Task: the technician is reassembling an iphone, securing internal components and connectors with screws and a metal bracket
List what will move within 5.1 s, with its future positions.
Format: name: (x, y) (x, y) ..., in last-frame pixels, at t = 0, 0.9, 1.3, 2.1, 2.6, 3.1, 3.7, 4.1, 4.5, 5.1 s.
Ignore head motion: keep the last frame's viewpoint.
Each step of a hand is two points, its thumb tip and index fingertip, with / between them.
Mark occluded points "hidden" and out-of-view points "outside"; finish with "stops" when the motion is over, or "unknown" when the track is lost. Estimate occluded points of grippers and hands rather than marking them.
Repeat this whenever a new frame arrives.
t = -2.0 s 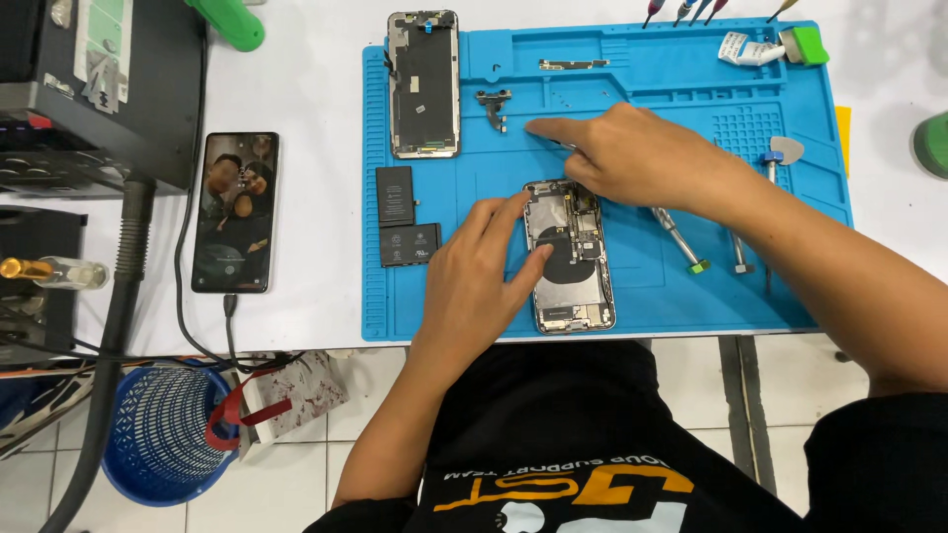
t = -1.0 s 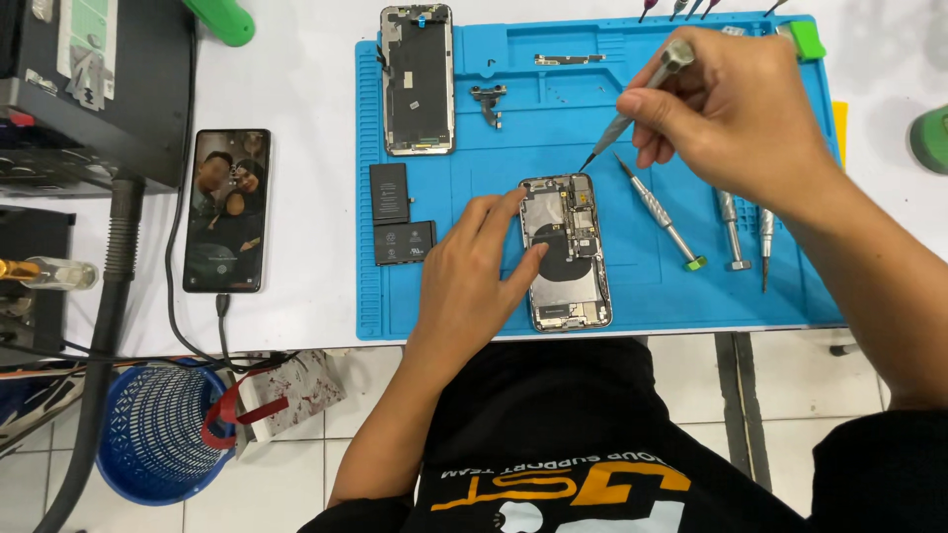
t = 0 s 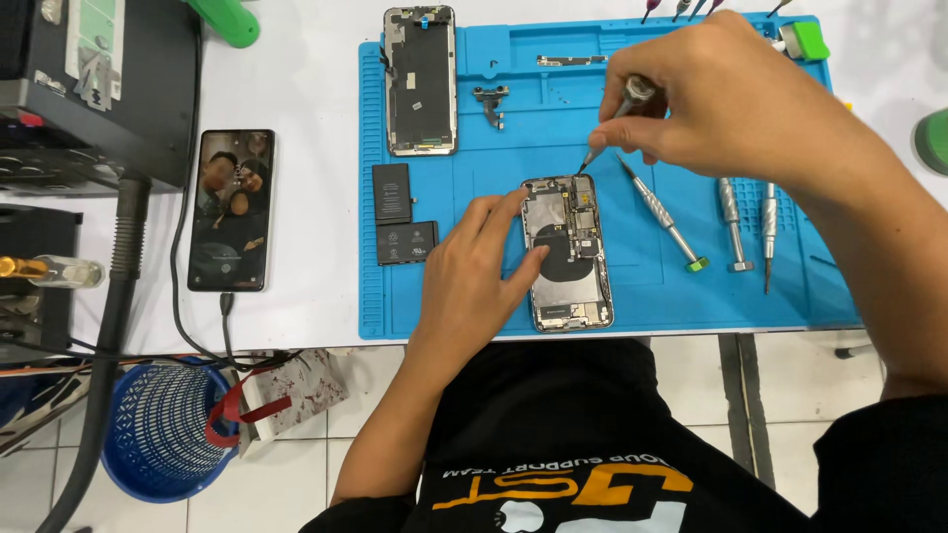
silver precision screwdriver: (615, 123) (594, 150) (608, 131) (602, 154) (614, 142) (617, 140) (608, 100) (589, 92) (590, 134) (591, 144)
right hand: (590, 142)/(615, 125) (611, 130)/(599, 149) (595, 155)/(580, 128) (613, 134)/(605, 147) (598, 152)/(609, 133) (619, 143)/(621, 147) (618, 95)/(612, 99) (590, 79)/(591, 86) (605, 150)/(566, 117) (640, 161)/(532, 113)

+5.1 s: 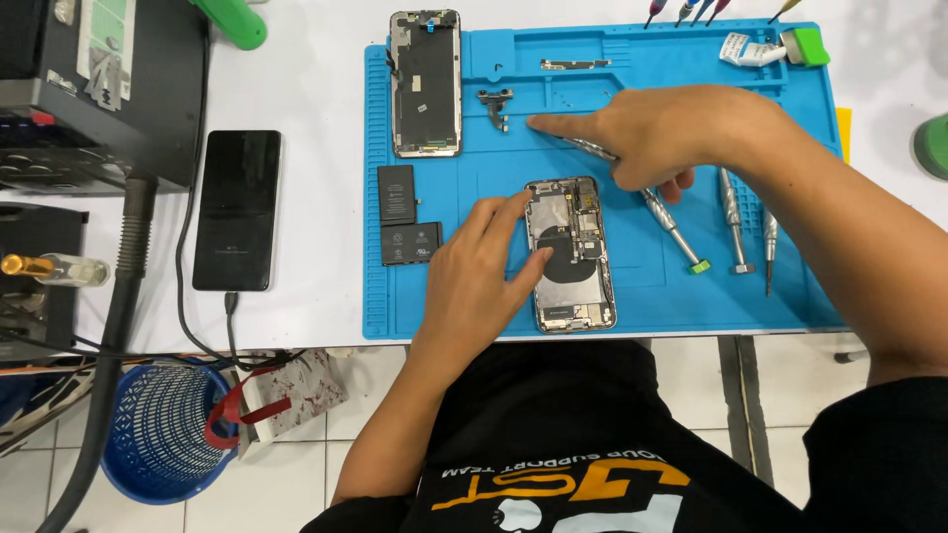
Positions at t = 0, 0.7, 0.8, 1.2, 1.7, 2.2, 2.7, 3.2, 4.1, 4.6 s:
silver precision screwdriver: (592, 148) (652, 140) (663, 187) (701, 210) (717, 201) (673, 180) hidden hidden hidden hidden
green-capped silver screwdriver: (670, 225) (670, 225) (680, 245) (698, 190) (718, 176) (732, 209) stops
silver precision screwdriver: (732, 215) (732, 215) (732, 215) (732, 215) (746, 165) (749, 196) stops
right hand: (642, 165)/(534, 117) (660, 161)/(684, 181) (648, 208)/(689, 211) (705, 223)/(738, 231) (717, 224)/(726, 195) (686, 217)/(688, 199) (588, 210)/(601, 221) (593, 205)/(610, 217) (591, 203)/(605, 213) (592, 205)/(601, 208)

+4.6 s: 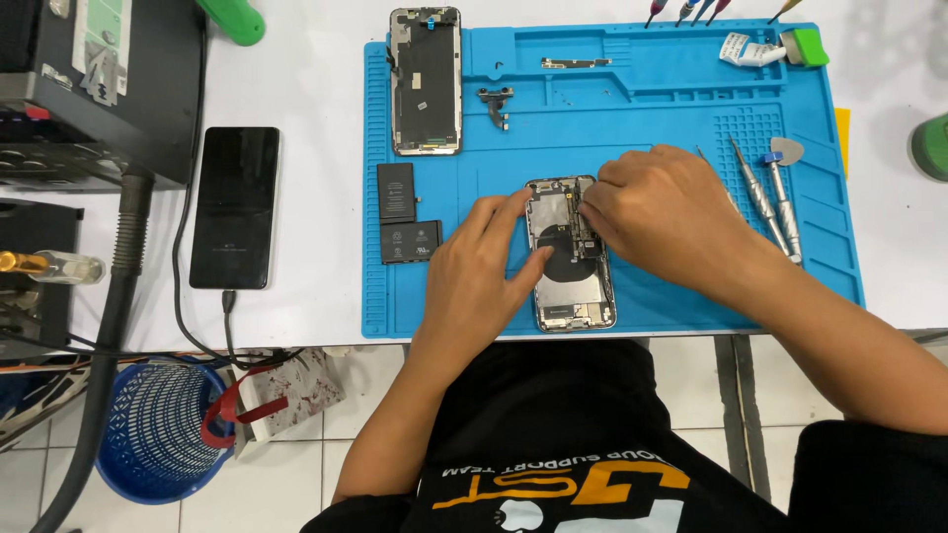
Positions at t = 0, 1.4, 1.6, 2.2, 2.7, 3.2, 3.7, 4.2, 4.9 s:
metal tweezers: (702, 9) (702, 9) (702, 9) hidden hidden (610, 309) (609, 287) stops
right hand: (592, 203)/(601, 206) (725, 110)/(698, 98) (832, 20)/(808, 24) (696, 4)/(707, 8) outside/(729, 10) (594, 269)/(588, 267) (593, 259)/(595, 255) stops

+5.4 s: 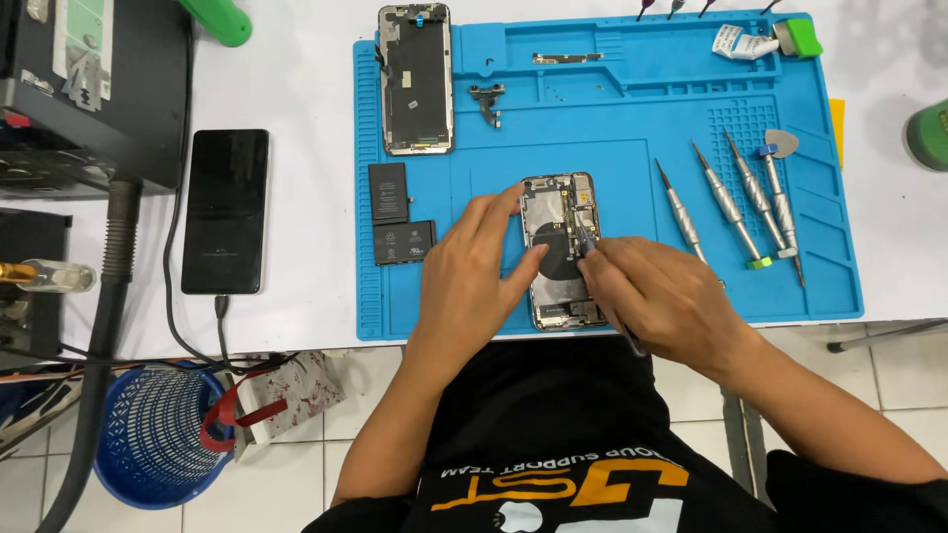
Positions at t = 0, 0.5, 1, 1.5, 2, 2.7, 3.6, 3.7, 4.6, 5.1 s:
metal tweezers: (609, 293) (684, 152) (667, 154) (666, 154) (665, 155) (672, 149) (649, 116) stops
left hand: (542, 251)/(524, 188) (540, 245)/(521, 186) (538, 243)/(521, 186) (539, 244)/(519, 185) (538, 248)/(521, 188) (538, 248)/(521, 188) (538, 244)/(519, 185) (538, 244)/(518, 186) (553, 233)/(554, 189) (553, 201)/(569, 208)
right hand: (588, 266)/(588, 261) (622, 161)/(622, 159) (614, 164)/(613, 164) (612, 166)/(611, 165) (613, 169)/(604, 159) (615, 163)/(609, 157) (615, 137)/(608, 142) (619, 137)/(607, 141) stops

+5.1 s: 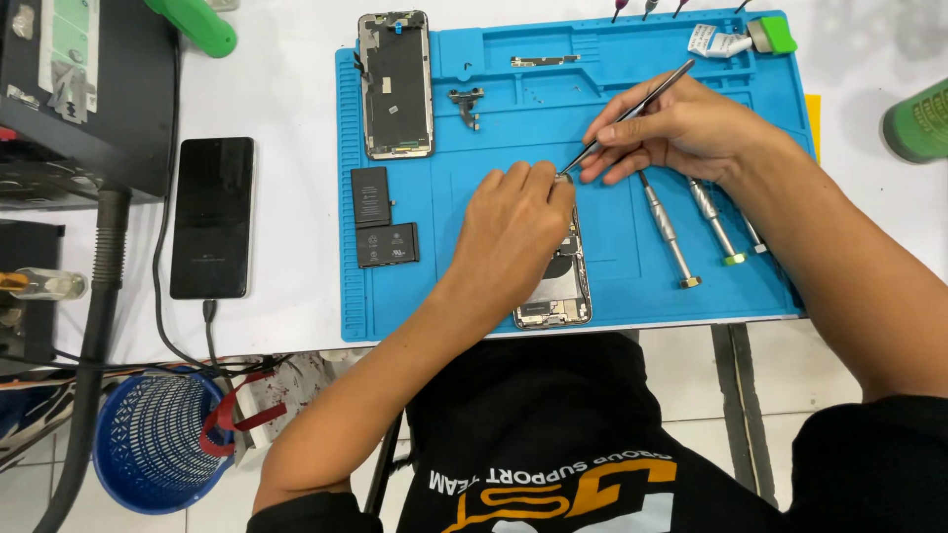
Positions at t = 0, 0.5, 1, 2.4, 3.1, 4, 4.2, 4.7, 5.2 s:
metal tweezers: (627, 117) (628, 116) (634, 118) (639, 135) (638, 134) (643, 130) (649, 122) (690, 84) (680, 99)
thin metal bracket: hidden hidden hidden hidden hidden hidden hidden (536, 177) (499, 122)
left hand: (534, 201)/(550, 208) (533, 196)/(550, 209) (552, 192)/(540, 212) (558, 205)/(554, 203) (552, 204)/(548, 209) (555, 203)/(553, 209) (554, 202)/(550, 208) (523, 174)/(525, 174) (491, 124)/(490, 131)
right hand: (600, 141)/(585, 140) (600, 143)/(586, 142) (596, 146)/(581, 147) (588, 165)/(574, 160) (588, 162)/(574, 160) (593, 157)/(582, 153) (594, 152)/(586, 147) (646, 75)/(627, 102) (632, 96)/(615, 117)

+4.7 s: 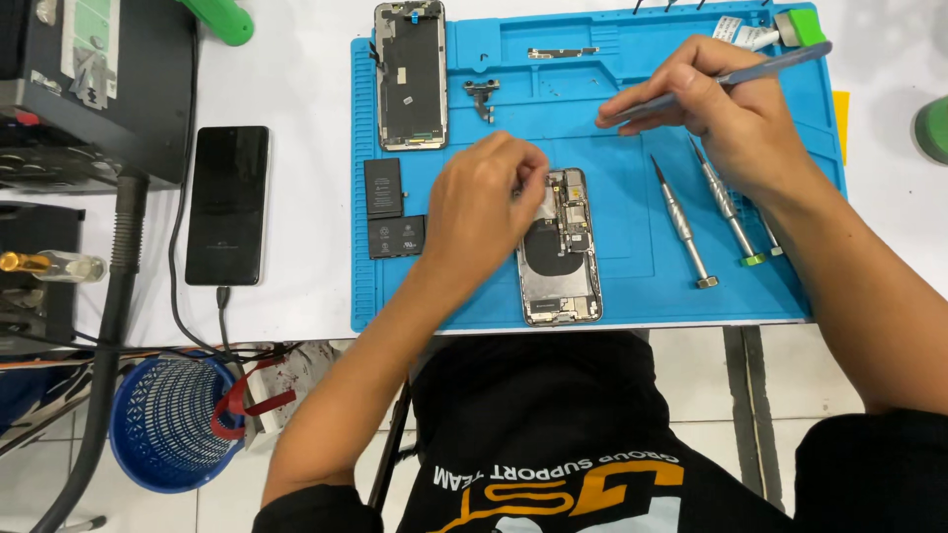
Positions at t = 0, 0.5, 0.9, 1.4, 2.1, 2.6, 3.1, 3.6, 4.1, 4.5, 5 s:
metal tweezers: (714, 83) (703, 98) (697, 101) (719, 86) (634, 156) (621, 163) (609, 173) (601, 176) (666, 98) (637, 86) (628, 90)
thin metal bracket: (551, 175) (515, 119) stops
left hand: (537, 171)/(540, 172) (506, 120)/(506, 127) (497, 124)/(496, 126) (506, 122)/(505, 109) (555, 192)/(553, 181) (544, 179)/(553, 171) (556, 181)/(549, 193) (559, 187)/(552, 198) (559, 194)/(550, 163) (562, 253)/(549, 171) (563, 255)/(549, 170)
right hand: (668, 72)/(647, 100) (652, 95)/(635, 115) (648, 98)/(631, 120) (678, 70)/(645, 104) (607, 168)/(597, 162) (607, 175)/(590, 169) (603, 178)/(594, 179) (598, 184)/(581, 171) (671, 52)/(633, 119) (598, 117)/(598, 123) (591, 120)/(595, 120)

